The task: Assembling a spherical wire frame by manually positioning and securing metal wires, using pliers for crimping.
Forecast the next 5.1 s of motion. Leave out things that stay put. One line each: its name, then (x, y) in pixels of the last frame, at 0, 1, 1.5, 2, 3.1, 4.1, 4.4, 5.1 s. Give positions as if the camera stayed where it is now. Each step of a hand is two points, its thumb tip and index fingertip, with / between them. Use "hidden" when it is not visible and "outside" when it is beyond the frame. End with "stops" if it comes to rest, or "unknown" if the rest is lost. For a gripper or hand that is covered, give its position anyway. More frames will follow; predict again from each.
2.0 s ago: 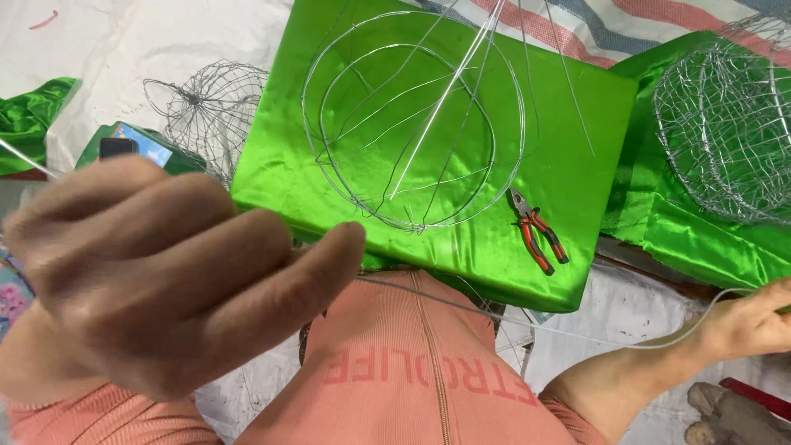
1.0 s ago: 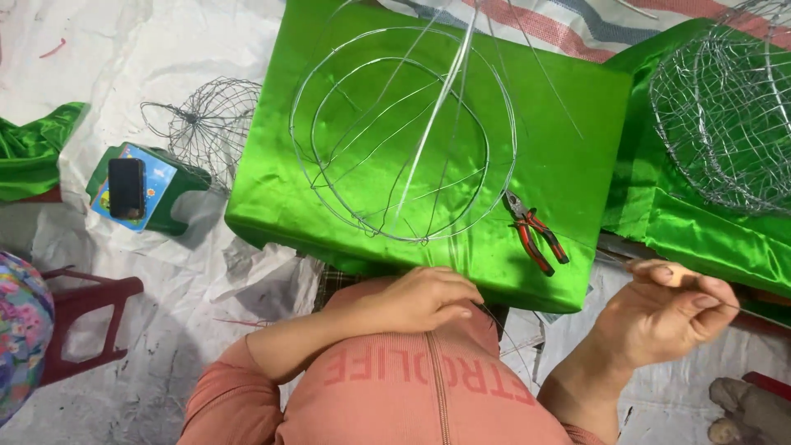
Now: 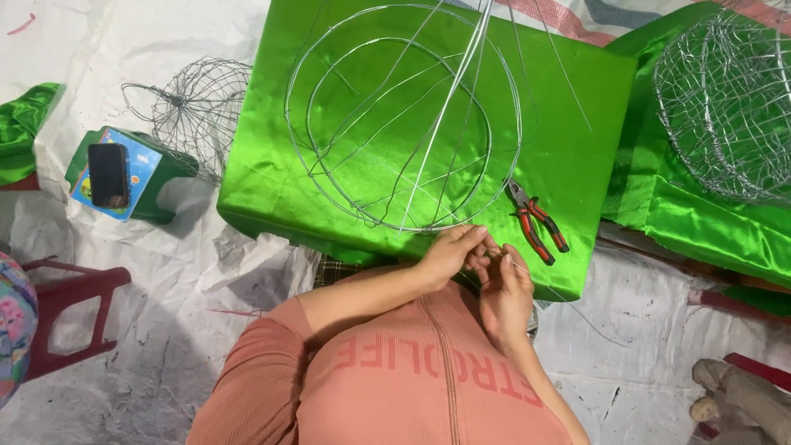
round wire frame: (403, 121) (403, 121) (398, 119) (397, 120) (392, 114) (402, 107) (395, 104) (395, 96)
long metal wire strand: (501, 257) (556, 276) (628, 249) (514, 164) (467, 220) (474, 241) (464, 235) (495, 268)
left hand: (483, 229)/(493, 243) (497, 257)/(510, 235) (455, 231)/(464, 196) (468, 218)/(485, 196) (445, 214)/(453, 208) (458, 203)/(460, 194) (452, 196)/(458, 187) (457, 188)/(460, 183)
right hand: (505, 257)/(503, 251) (640, 440)/(700, 339) unknown

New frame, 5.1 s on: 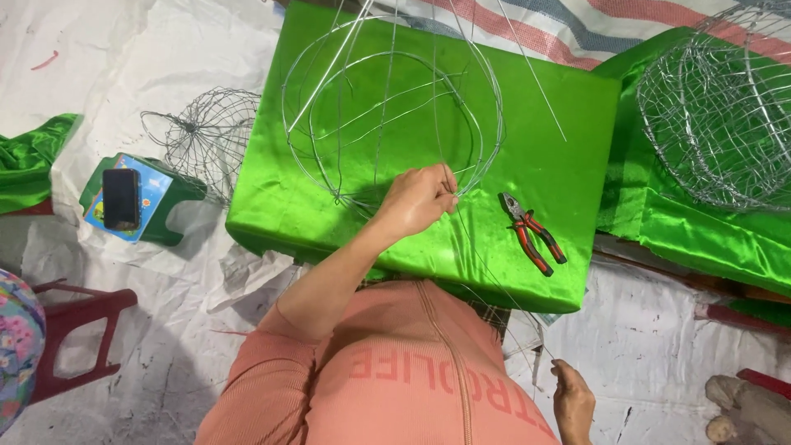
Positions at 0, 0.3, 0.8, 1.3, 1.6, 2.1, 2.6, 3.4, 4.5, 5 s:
round wire frame: (393, 119) (394, 121) (395, 126) (392, 121) (394, 122) (394, 123) (393, 125) (391, 125) (396, 126) (408, 124)
long metal wire strand: (494, 282) (492, 282) (455, 233) (450, 215) (449, 218) (449, 216) (448, 220) (447, 216) (453, 216) (579, 166)
left hand: (453, 202)/(456, 198) (452, 203)/(455, 201) (448, 211)/(452, 206) (450, 213)/(455, 203) (447, 213)/(451, 210) (445, 215)/(452, 213) (448, 220)/(451, 218) (446, 215)/(450, 213) (451, 218)/(453, 221) (440, 226)/(442, 229)
right hand: (565, 379)/(555, 361) (553, 371)/(555, 361) (458, 239)/(452, 228) (447, 220)/(439, 218) (446, 223)/(438, 218) (447, 219)/(438, 223) (448, 223)/(439, 228) (446, 216)/(440, 219) (464, 232)/(458, 227) (461, 227)/(459, 236)

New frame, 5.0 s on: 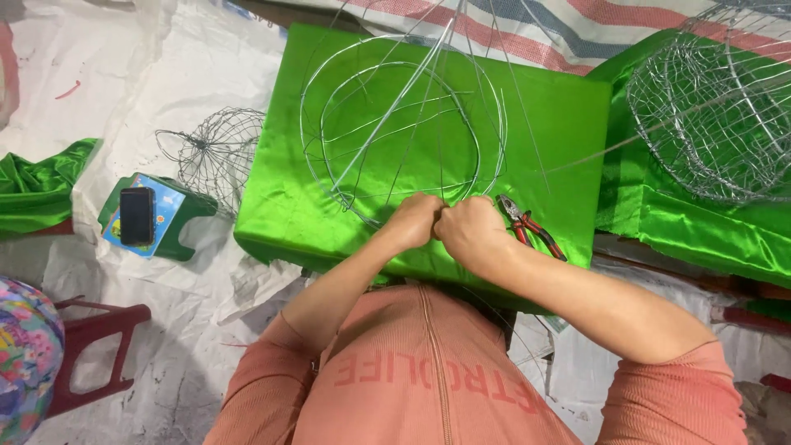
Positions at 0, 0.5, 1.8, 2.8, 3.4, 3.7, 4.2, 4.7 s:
long metal wire strand: (569, 166) (559, 152) (446, 145) (440, 140) (444, 145) (442, 147) (427, 156) (415, 167)
left hand: (437, 230)/(440, 233) (435, 211)/(438, 217) (437, 221)/(424, 224) (433, 211)/(436, 216) (441, 216)/(444, 199) (430, 185)/(439, 151) (432, 117)/(450, 127) (390, 111)/(406, 132)
right hand: (458, 230)/(457, 239) (467, 231)/(463, 228) (429, 209)/(430, 207) (438, 197)/(444, 156) (441, 203)/(439, 196) (441, 200)/(441, 198) (426, 210)/(426, 215) (424, 216)/(424, 215)

